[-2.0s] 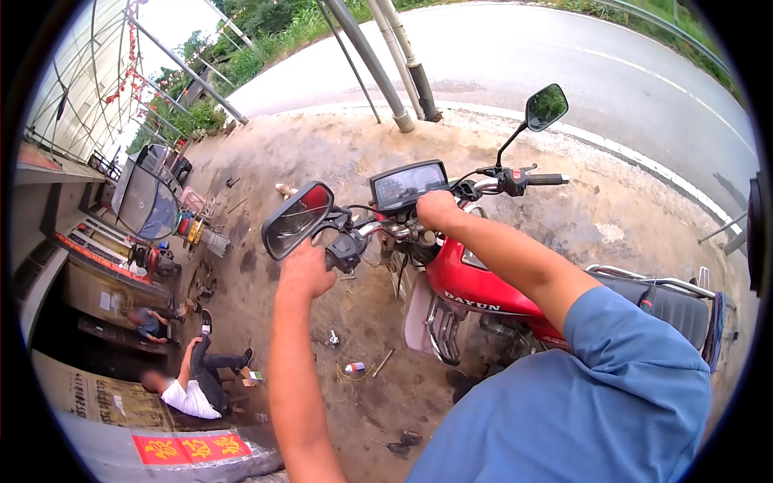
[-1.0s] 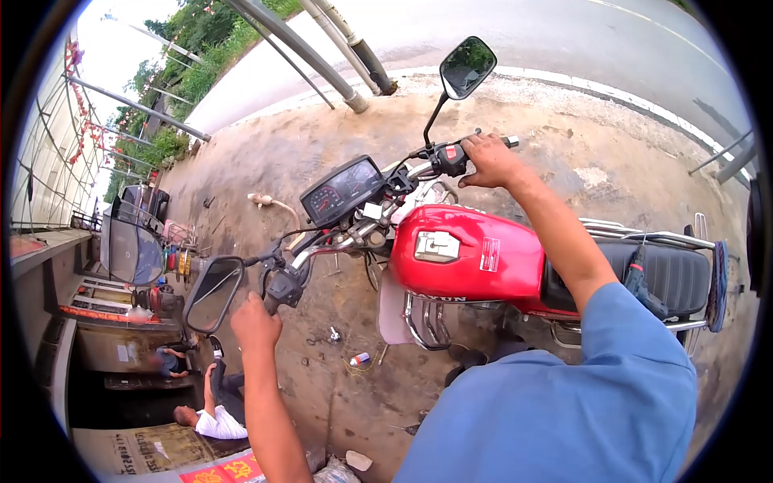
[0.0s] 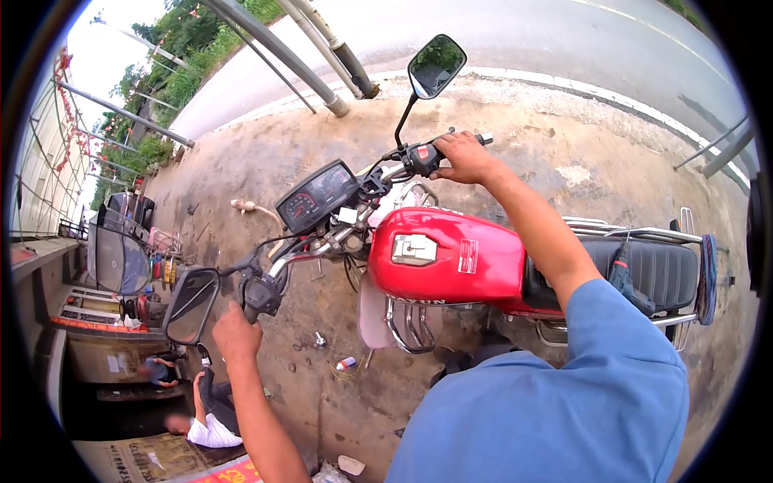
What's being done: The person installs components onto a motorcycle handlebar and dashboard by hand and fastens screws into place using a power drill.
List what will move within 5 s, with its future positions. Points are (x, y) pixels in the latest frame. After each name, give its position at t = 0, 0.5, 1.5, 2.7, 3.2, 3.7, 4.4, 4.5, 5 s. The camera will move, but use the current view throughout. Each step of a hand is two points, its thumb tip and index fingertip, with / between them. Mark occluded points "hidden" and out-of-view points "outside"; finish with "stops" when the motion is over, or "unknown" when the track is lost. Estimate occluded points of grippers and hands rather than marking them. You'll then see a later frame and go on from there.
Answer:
keys with white tag: (347, 214) (347, 214) (347, 214) (347, 214) (347, 214) (335, 213) (334, 215) (332, 216) (338, 230)
motorcycle handlebar with dashboard and mirrors: (341, 227) (334, 233) (337, 232) (328, 240) (328, 240) (319, 242) (316, 248) (314, 248) (325, 244)
right hand: (435, 176)/(436, 148) (432, 173)/(431, 142) (413, 145)/(426, 151) (413, 144)/(430, 154) (417, 155)/(421, 145) (329, 225)/(337, 215) (328, 224)/(337, 216) (324, 223)/(335, 216) (342, 239)/(347, 232)

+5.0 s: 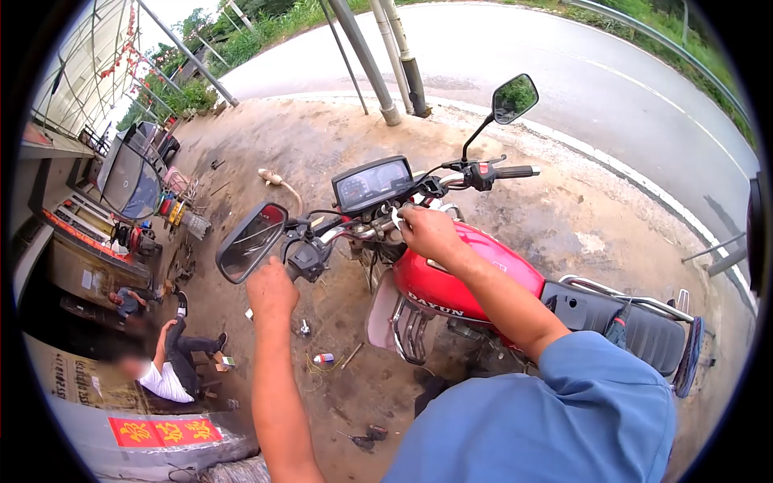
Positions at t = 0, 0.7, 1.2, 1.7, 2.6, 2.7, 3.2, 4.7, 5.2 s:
keys with white tag: (396, 217) (394, 217) (394, 217) (386, 208) (387, 206) (388, 206) (388, 205) (386, 203) (387, 220)
right hand: (404, 225)/(408, 220) (487, 198)/(491, 168) (484, 192)/(490, 164) (382, 213)/(395, 200) (384, 212)/(391, 205) (384, 212)/(391, 205) (390, 212)/(392, 205) (380, 205)/(392, 208) (454, 195)/(455, 189)

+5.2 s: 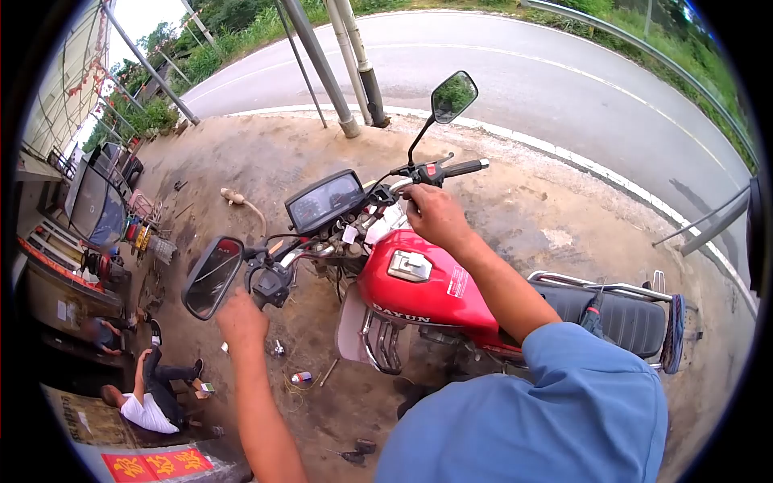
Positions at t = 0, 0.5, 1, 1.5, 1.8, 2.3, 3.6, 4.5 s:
motorcycle handlebar with dashboard and mirrors: (345, 240) (340, 238) (339, 237) (332, 250) (323, 264) (332, 274) (325, 255) (361, 250)
left hand: (254, 311)/(244, 300) (251, 308)/(244, 301) (255, 310)/(245, 301) (325, 360)/(300, 348) (363, 364)/(339, 368) (416, 355)/(415, 354) (431, 351)/(432, 357) (421, 347)/(428, 341)
right hand: (411, 205)/(412, 199) (435, 192)/(437, 167) (432, 189)/(434, 159) (390, 170)/(406, 153) (365, 164)/(376, 153) (328, 158)/(331, 148) (320, 165)/(319, 151) (323, 156)/(328, 150)

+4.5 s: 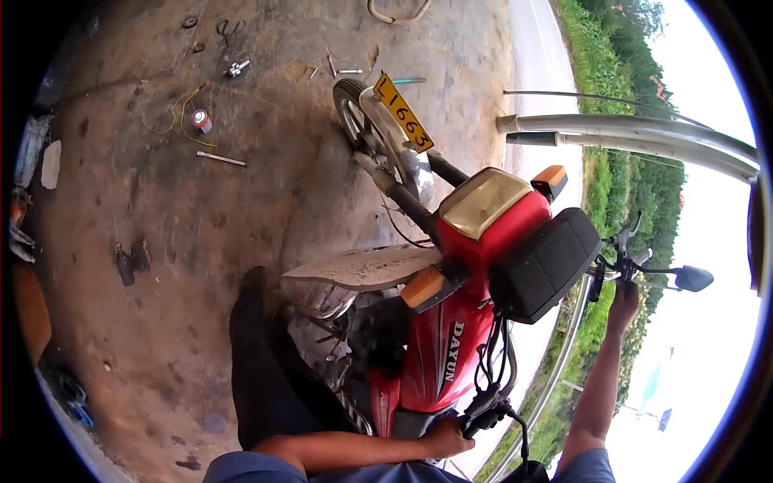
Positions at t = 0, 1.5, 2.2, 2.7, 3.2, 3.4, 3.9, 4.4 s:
motorcycle handlebar with dashboard and mirrors: (531, 316) (546, 312) (526, 291) (540, 316) (540, 317) (541, 316) (532, 292) (544, 308)
left hand: (475, 438)/(471, 431) (481, 440)/(482, 438) (464, 439)/(460, 437) (479, 442)/(485, 418) (476, 444)/(484, 418) (478, 440)/(488, 417) (476, 441)/(484, 418) (469, 437)/(466, 435)
right hand: (621, 280)/(621, 283) (513, 425)/(503, 401) (505, 426)/(494, 400) (493, 422)/(476, 409) (497, 423)/(478, 407) (497, 425)/(475, 408) (497, 425)/(476, 405) (490, 421)/(473, 406)

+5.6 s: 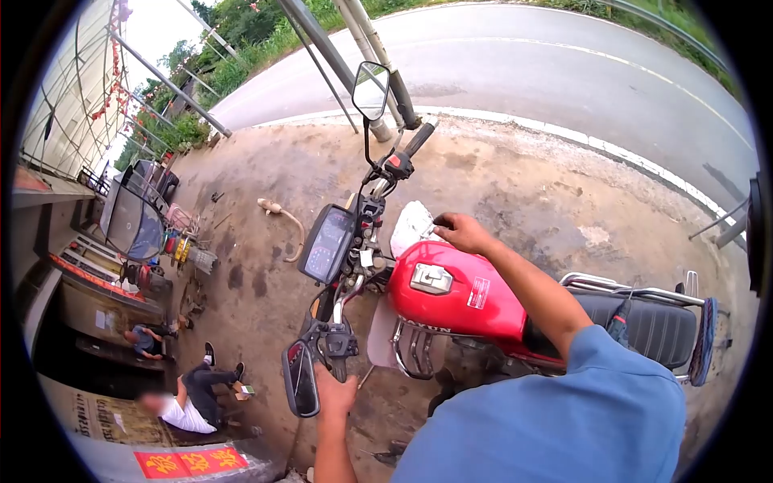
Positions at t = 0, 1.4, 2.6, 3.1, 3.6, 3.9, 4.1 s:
keys with white tag: (366, 255) (366, 255) (363, 255) (352, 242) (353, 244) (363, 247) (476, 284)
left hand: (348, 375)/(322, 369) (335, 372)/(314, 364) (334, 372)/(313, 362) (334, 371)/(310, 358) (334, 371)/(306, 355) (332, 372)/(312, 363) (331, 370)/(305, 358)
right hand: (436, 230)/(437, 225) (420, 174)/(410, 155) (363, 263)/(365, 248) (353, 253)/(355, 247) (364, 252)/(358, 247) (368, 254)/(372, 252) (484, 283)/(468, 283)

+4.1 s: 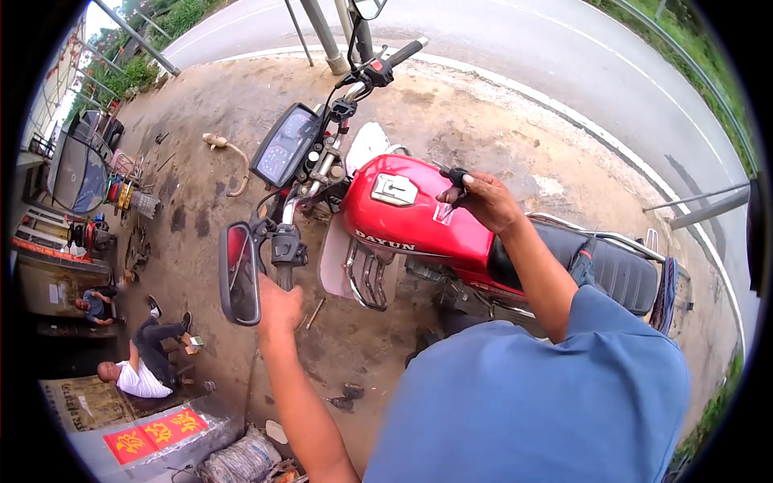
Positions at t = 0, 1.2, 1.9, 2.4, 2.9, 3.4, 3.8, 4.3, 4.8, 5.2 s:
keys with white tag: (457, 181) (623, 271) (630, 282) (630, 282) (630, 282) (630, 282) (630, 282) (630, 282) (630, 282) hidden
black plastic ignition cover: hidden (531, 244) (525, 242) (525, 256) (475, 286) (444, 275) (403, 231) (313, 159) stops
left hand: (288, 287)/(257, 275) (300, 286)/(270, 260) (301, 282)/(269, 257) (302, 282)/(269, 260) (471, 310)/(456, 284) (428, 290)/(419, 279) (393, 254)/(385, 247) (362, 301)/(364, 299) (371, 390)/(373, 392) (357, 341)/(360, 340)
right hand: (468, 178)/(449, 179) (624, 287)/(637, 274) (526, 268)/(535, 225) (536, 277)/(538, 234) (490, 302)/(473, 280) (484, 291)/(490, 228) (417, 260)/(410, 200) (324, 181)/(323, 136) (319, 184)/(317, 139) (330, 178)/(334, 138)

